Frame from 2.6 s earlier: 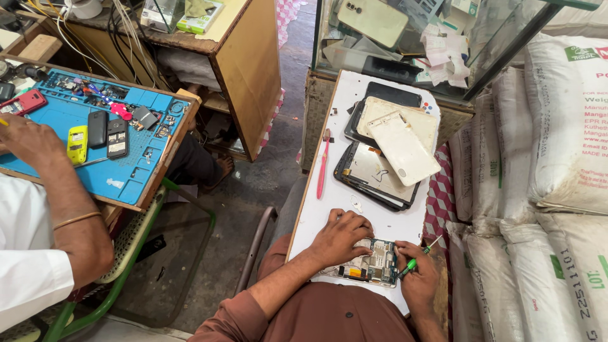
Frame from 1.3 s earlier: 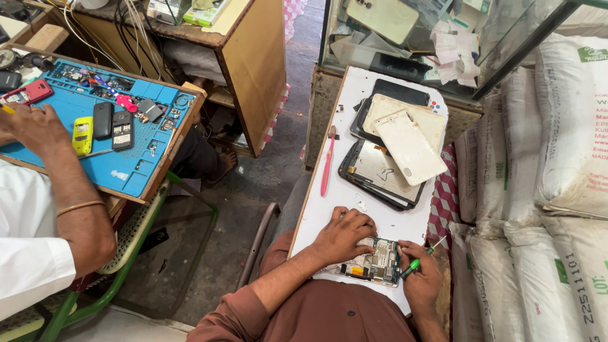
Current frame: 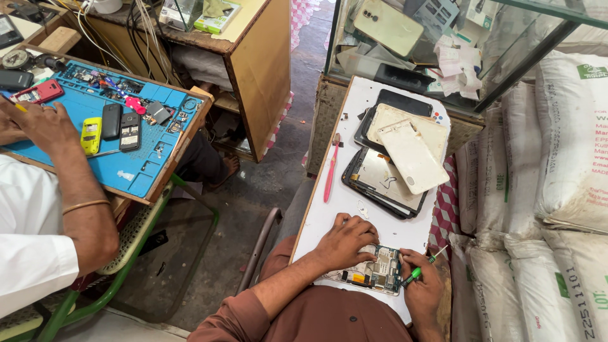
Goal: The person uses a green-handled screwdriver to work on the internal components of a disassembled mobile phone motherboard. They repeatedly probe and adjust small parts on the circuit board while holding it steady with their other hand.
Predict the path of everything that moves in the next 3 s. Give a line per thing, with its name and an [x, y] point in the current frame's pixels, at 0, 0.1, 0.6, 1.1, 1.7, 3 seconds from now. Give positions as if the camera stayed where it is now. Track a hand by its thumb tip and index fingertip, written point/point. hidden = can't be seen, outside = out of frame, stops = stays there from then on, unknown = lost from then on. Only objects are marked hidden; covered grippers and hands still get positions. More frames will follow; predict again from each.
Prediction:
left hand: [374, 263]/[374, 245] [374, 263]/[374, 245] [374, 263]/[374, 245] [374, 262]/[374, 245] [373, 259]/[373, 244] outside/[372, 323]

